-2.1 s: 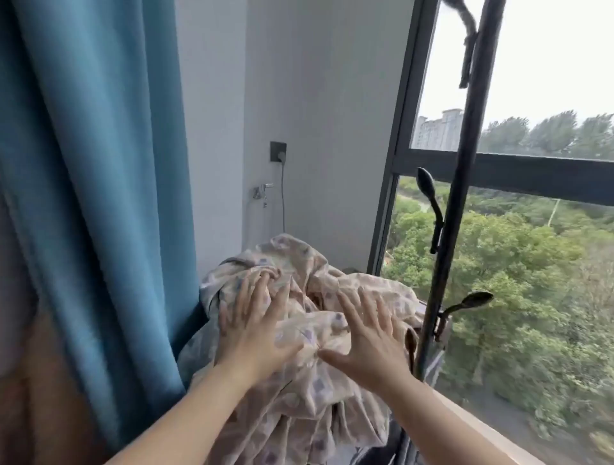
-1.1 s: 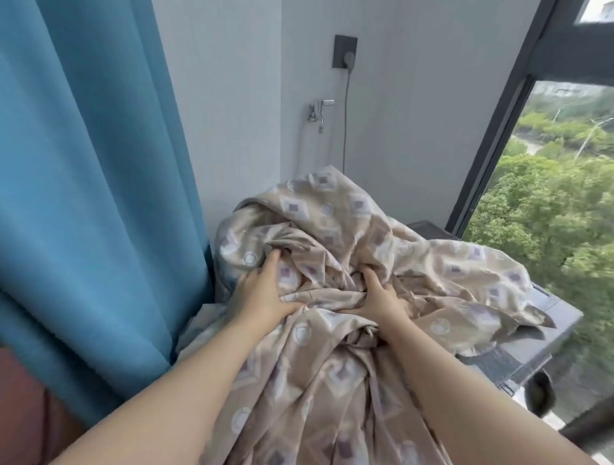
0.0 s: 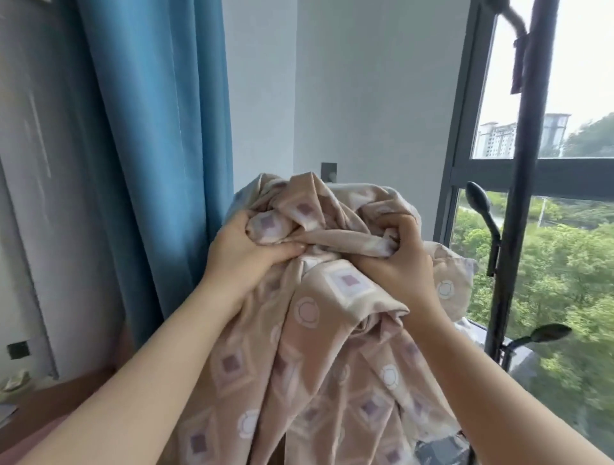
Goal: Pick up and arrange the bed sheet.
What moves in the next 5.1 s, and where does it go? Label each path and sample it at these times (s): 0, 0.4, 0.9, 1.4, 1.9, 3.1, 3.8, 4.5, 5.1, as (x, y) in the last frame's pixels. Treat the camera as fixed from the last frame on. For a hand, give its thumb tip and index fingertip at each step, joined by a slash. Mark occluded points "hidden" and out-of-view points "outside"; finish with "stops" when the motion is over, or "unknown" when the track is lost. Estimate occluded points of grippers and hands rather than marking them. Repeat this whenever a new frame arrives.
beige patterned bed sheet: (321, 316) (330, 411) (333, 394) (343, 387) (326, 378) hidden hidden hidden hidden
left hand: (312, 247)/(281, 221) (295, 329)/(276, 356) (307, 359)/(299, 310) (307, 365)/(300, 334) (281, 346)/(278, 345) outside unknown
right hand: (344, 251)/(370, 224) (333, 408)/(350, 370) (344, 390)/(367, 325) (356, 371)/(357, 363) (343, 360)/(346, 349) unknown

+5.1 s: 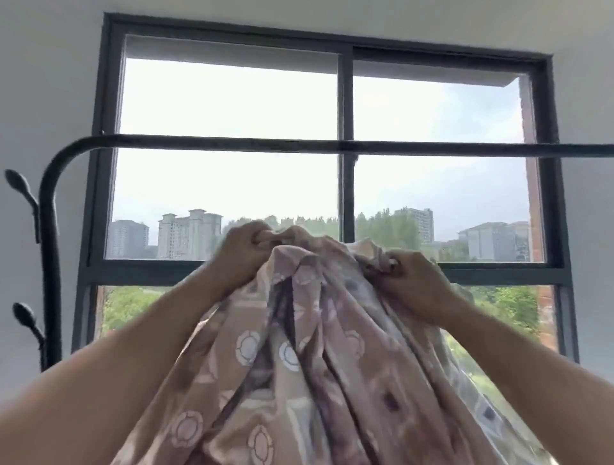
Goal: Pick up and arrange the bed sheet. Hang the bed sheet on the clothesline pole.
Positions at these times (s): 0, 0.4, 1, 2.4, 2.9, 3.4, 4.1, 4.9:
beige patterned bed sheet: (312, 364) (328, 364) (360, 398) (330, 349) (327, 341) (364, 365) (338, 345) (338, 361)
left hand: (284, 239)/(273, 235) (284, 275)/(276, 267) (335, 284)/(328, 290) (304, 229)/(315, 240) (284, 231)/(290, 242) (346, 272)/(346, 276) (292, 227)/(289, 238) (269, 238)/(269, 246)
right hand: (365, 267)/(380, 276) (370, 271)/(365, 268) (363, 259)/(359, 257) (383, 244)/(389, 252) (364, 245)/(366, 253) (365, 226)/(360, 233) (376, 249)/(383, 263) (377, 258)/(392, 280)

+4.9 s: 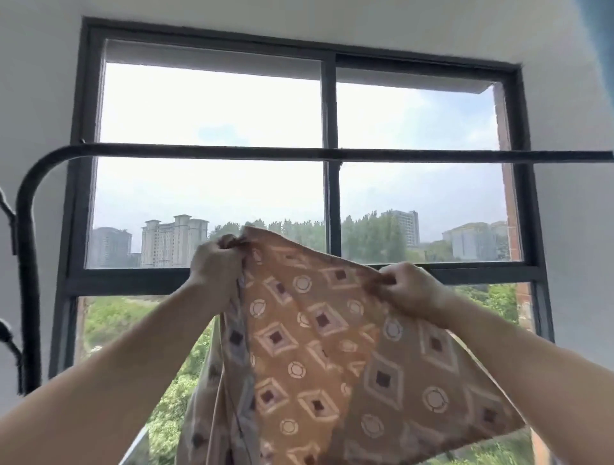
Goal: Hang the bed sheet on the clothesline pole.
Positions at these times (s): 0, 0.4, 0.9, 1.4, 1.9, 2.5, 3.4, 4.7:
beige patterned bed sheet: (326, 364) (333, 337) (343, 352) (295, 334) (299, 342) (280, 359) (256, 363) (264, 333)
left hand: (256, 245)/(256, 253) (278, 239)/(283, 241) (336, 274)/(321, 234) (273, 231)/(271, 234) (278, 256)/(268, 250) (295, 235)/(297, 245) (222, 211)/(229, 217) (257, 214)/(257, 218)
right hand: (362, 262)/(376, 283) (394, 214)/(393, 228) (336, 228)/(338, 240) (371, 244)/(373, 249) (363, 222)/(363, 224) (289, 330)/(299, 329) (330, 280)/(328, 289) (337, 273)/(334, 279)

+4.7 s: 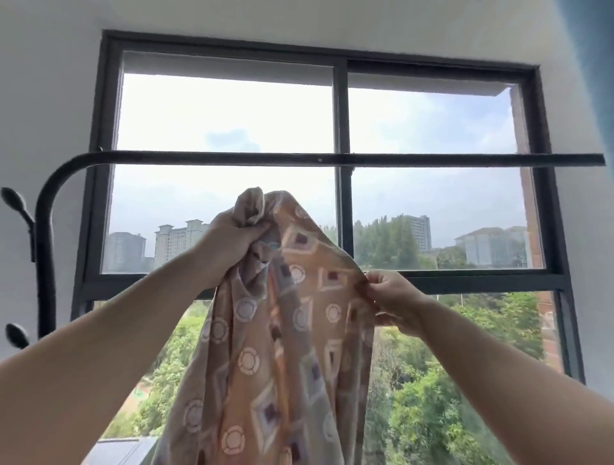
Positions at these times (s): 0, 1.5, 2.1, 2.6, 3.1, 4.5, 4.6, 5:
beige patterned bed sheet: (278, 345) (287, 296) (302, 316) (308, 336) (267, 340) (323, 337) (323, 339) (285, 345)
left hand: (271, 221)/(271, 226) (238, 170)/(232, 173) (247, 207)/(240, 215) (325, 243)/(320, 248) (292, 219)/(284, 211) (327, 274)/(328, 264) (324, 273)/(328, 264) (287, 238)/(285, 230)
right hand: (353, 282)/(350, 288) (370, 134)/(362, 143) (346, 202)/(351, 215) (300, 208)/(306, 214) (309, 306)/(309, 308) (305, 224)/(309, 239) (303, 224)/(310, 236) (344, 362)/(337, 359)

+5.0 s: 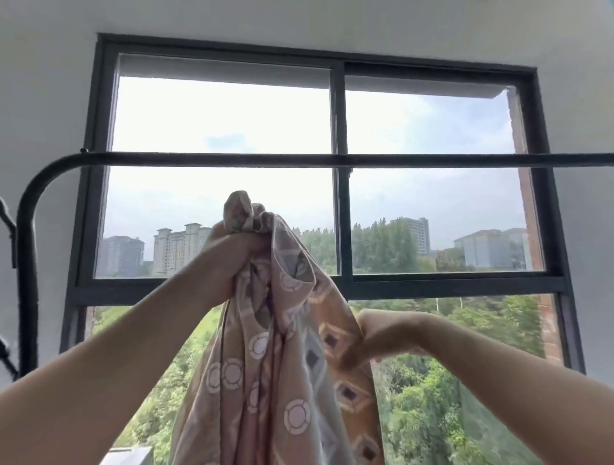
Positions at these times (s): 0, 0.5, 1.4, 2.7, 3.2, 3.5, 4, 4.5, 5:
beige patterned bed sheet: (278, 355) (298, 326) (272, 362) (261, 366) (290, 369) (301, 392) (289, 361) (316, 396) (292, 411)
left hand: (280, 241)/(278, 233) (242, 257)/(231, 248) (278, 253)/(275, 243) (255, 274)/(257, 261) (238, 316)/(246, 301) (285, 313)/(294, 299) (230, 258)/(225, 242) (285, 330)/(316, 278) (264, 308)/(273, 297)
right hand: (340, 371)/(334, 368) (374, 213)/(379, 226) (352, 365)/(350, 370) (343, 367)/(343, 380) (344, 266)/(345, 283) (304, 288)/(303, 288) (373, 243)/(374, 262) (309, 267)/(312, 266) (361, 351)/(361, 354)

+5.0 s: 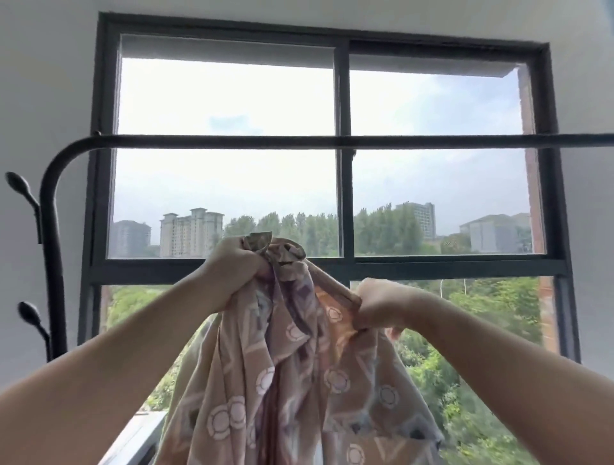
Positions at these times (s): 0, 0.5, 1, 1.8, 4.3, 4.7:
beige patterned bed sheet: (293, 369) (308, 317) (327, 332) (354, 309) (309, 222) (313, 230)
left hand: (267, 280)/(276, 270) (267, 239)/(274, 236) (305, 255)/(316, 238) (307, 228)/(304, 232) (316, 116)/(294, 137) (325, 110)/(315, 123)
right hand: (357, 320)/(356, 322) (376, 184)/(389, 190) (314, 292)/(315, 249) (378, 217)/(379, 207) (310, 110)/(327, 147) (333, 99)/(338, 119)

